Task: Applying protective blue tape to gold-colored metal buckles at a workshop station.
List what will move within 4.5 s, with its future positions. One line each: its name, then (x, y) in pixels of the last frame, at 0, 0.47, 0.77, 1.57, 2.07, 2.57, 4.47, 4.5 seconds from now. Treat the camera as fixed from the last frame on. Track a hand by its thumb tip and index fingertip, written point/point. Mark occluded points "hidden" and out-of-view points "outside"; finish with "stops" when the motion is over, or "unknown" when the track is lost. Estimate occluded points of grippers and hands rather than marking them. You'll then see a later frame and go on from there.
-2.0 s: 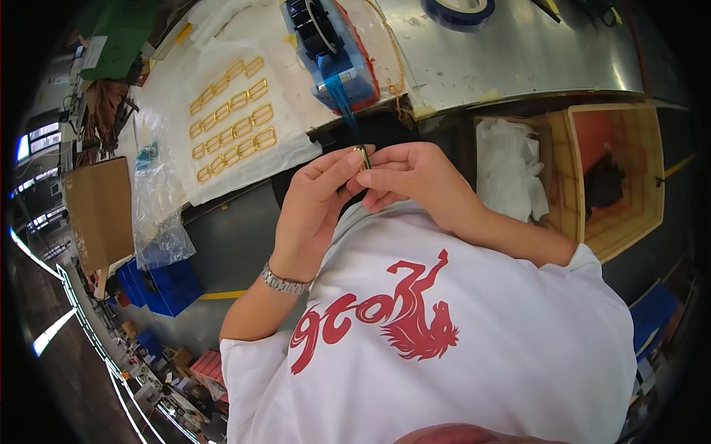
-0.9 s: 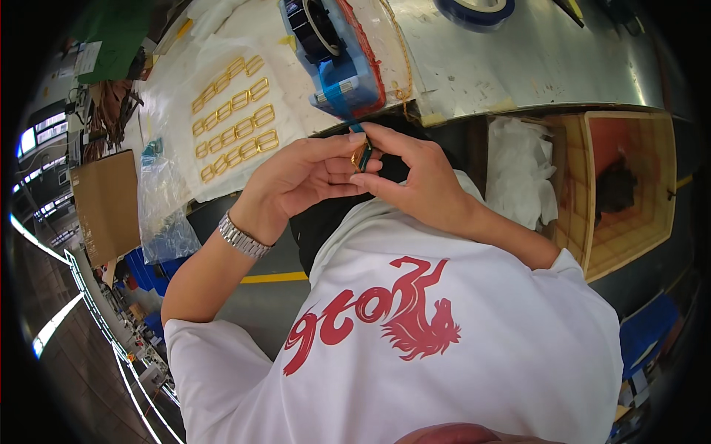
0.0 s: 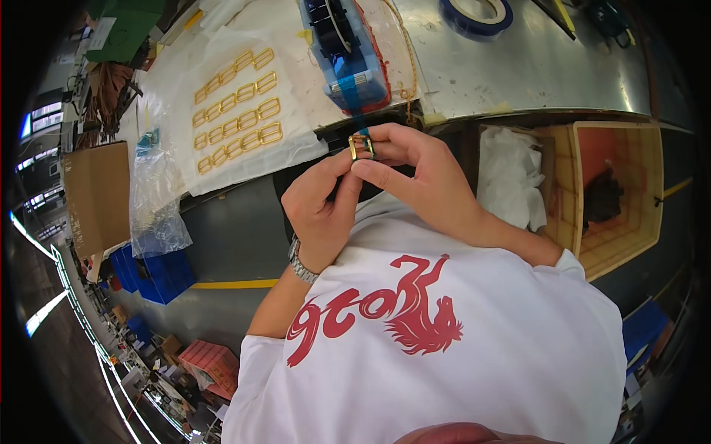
gold metal buckle: (361, 148) (359, 133) (355, 127) (348, 133) (350, 118) (354, 114) (303, 139) (295, 130)
blue tape strip: (359, 120) (349, 103) (346, 97) (342, 98) (340, 91) (346, 91) (351, 79) (351, 79)
left hand: (357, 168)/(354, 153) (352, 138)/(356, 136) (346, 119)/(352, 131) (331, 116)/(330, 137) (328, 100)/(327, 121) (348, 138)/(348, 105) (312, 152)/(296, 127) (306, 142)/(291, 119)
right hand: (359, 168)/(360, 144) (364, 173)/(359, 140) (364, 175)/(358, 144) (353, 160)/(346, 125) (347, 137)/(350, 109) (350, 127)/(347, 110) (350, 158)/(338, 140) (346, 163)/(334, 141)

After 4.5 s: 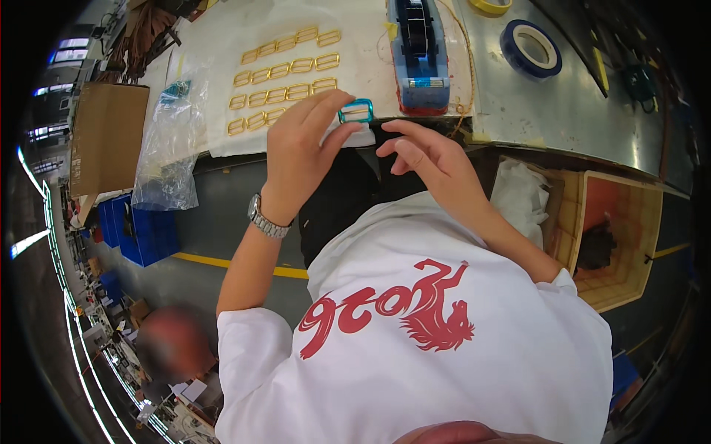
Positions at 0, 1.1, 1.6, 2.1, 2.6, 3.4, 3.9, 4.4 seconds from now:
gold metal buckle: (355, 112) (361, 89) stops
gold metal buckle: (320, 108) (301, 107) (354, 81) (424, 144) (427, 136) (425, 133) (414, 129) (421, 117)
blue tape strip: (420, 81) (420, 81) (419, 71) (422, 112) (423, 110) (417, 100) (411, 94) (414, 90)
left hand: (358, 128)/(352, 101) (311, 109)/(315, 99) (335, 77)/(342, 84) (411, 135)/(412, 143) (418, 127)/(417, 136) (414, 133)/(419, 127) (397, 114)/(410, 126) (401, 101)/(414, 116)
right hand: (393, 157)/(383, 134) (457, 76)/(447, 74) (419, 75)/(419, 78) (434, 146)/(421, 138) (430, 155)/(416, 140) (420, 154)/(413, 142) (427, 166)/(424, 128) (411, 140)/(418, 116)

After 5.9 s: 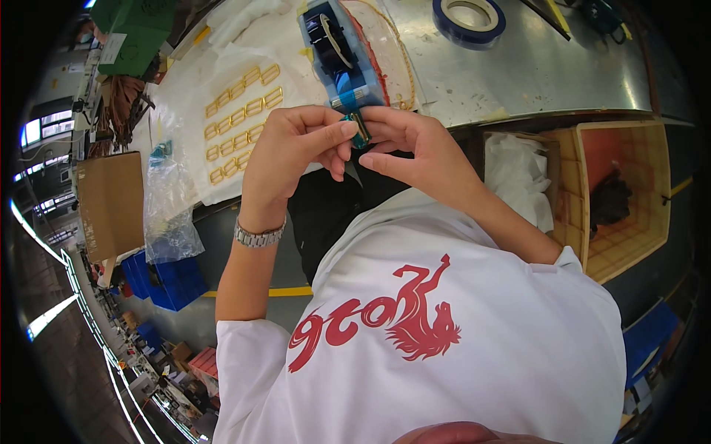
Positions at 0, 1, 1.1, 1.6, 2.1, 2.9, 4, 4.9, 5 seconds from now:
gold metal buckle: (357, 130) (357, 132) (356, 131) (357, 127) (366, 172) (358, 180) (357, 183) (308, 135) (300, 126)
left hand: (352, 123)/(349, 138) (348, 115)/(338, 131) (348, 114)/(340, 129) (355, 157)/(348, 120) (360, 179)/(358, 153) (353, 177)/(358, 179) (347, 182)/(350, 169) (313, 152)/(305, 127) (303, 137)/(290, 117)
right hand: (368, 156)/(357, 123) (356, 151)/(352, 117) (355, 148)/(352, 116) (351, 136)/(348, 123) (380, 160)/(373, 161) (366, 183)/(365, 171) (361, 178)/(360, 174) (355, 155)/(350, 150) (365, 149)/(357, 142)

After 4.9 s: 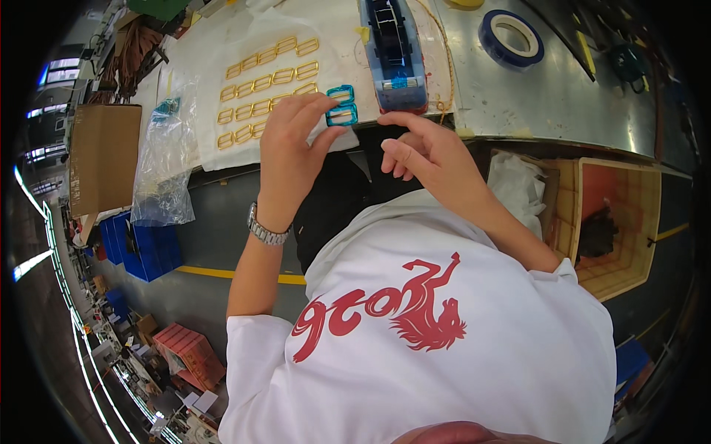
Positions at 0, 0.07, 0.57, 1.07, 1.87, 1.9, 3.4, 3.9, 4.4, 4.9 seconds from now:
gold metal buckle: (341, 115) (334, 105) (342, 93) stops
gold metal buckle: hidden hidden hidden (283, 123) (298, 111) (310, 117) (404, 136) (397, 142) (398, 125) (399, 118)
blue tape strip: (399, 81) (399, 81) (399, 81) (399, 81) (402, 113) (404, 113) (399, 108) (395, 104) (397, 92) (397, 93)
left hand: (340, 134)/(339, 106) (332, 117)/(325, 93) (334, 105)/(331, 83) (280, 133)/(278, 127) (285, 112)/(289, 114) (296, 117)/(301, 120) (394, 138)/(397, 129) (384, 131)/(396, 133) (380, 105)/(395, 122) (384, 131)/(392, 131)
right hand: (390, 144)/(382, 139) (404, 139)/(394, 132) (437, 83)/(428, 72) (399, 71)/(404, 77) (408, 130)/(400, 133) (409, 136)/(400, 139) (397, 159)/(392, 145) (403, 165)/(394, 162) (395, 153)/(394, 122) (391, 136)/(400, 111)

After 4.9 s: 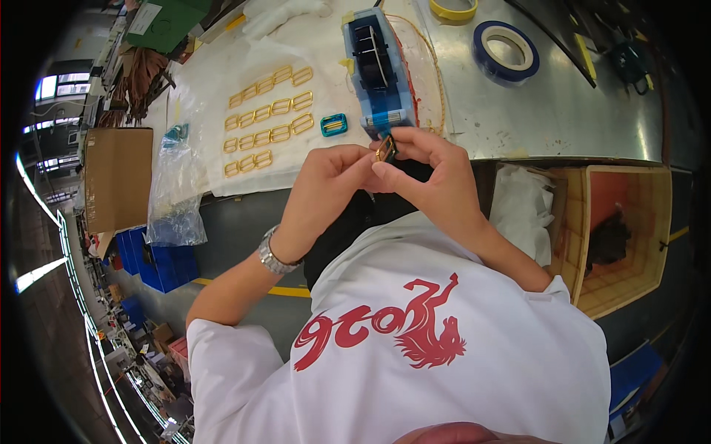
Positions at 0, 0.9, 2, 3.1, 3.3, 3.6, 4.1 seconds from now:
gold metal buckle: (384, 150) (393, 167) (385, 149) (387, 188) (384, 198) (379, 198) (374, 195)
left hand: (374, 161)/(383, 158) (383, 166)/(388, 168) (378, 129)/(369, 143) (384, 203)/(384, 173) (376, 207)/(376, 179) (372, 209)/(370, 181) (369, 208)/(367, 180)
right hand: (378, 168)/(388, 140) (397, 192)/(393, 177) (379, 170)/(381, 138) (403, 182)/(395, 181) (393, 193)/(386, 181) (389, 211)/(379, 185) (382, 201)/(374, 186)

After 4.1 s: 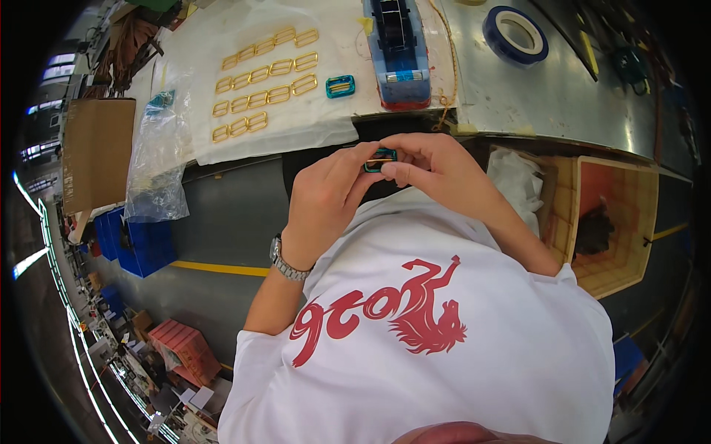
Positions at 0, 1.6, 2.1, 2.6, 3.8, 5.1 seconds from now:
gold metal buckle: (380, 161) (381, 149) (333, 84) stops
gold metal buckle: (257, 121) (257, 121) (257, 121) (257, 121) (302, 108) (403, 130)
blue tape strip: (404, 74) (404, 74) (404, 74) (400, 73) (407, 105) (395, 95)
left hand: (373, 174)/(376, 144) (371, 166)/(374, 137) (331, 96)/(324, 73) (326, 93)/(321, 72) (283, 107)/(288, 109) (396, 132)/(392, 125)
right hand: (389, 167)/(379, 152) (382, 148)/(379, 154) (450, 82)/(433, 85) (411, 62)/(407, 72) (410, 132)/(406, 136) (398, 154)/(393, 142)

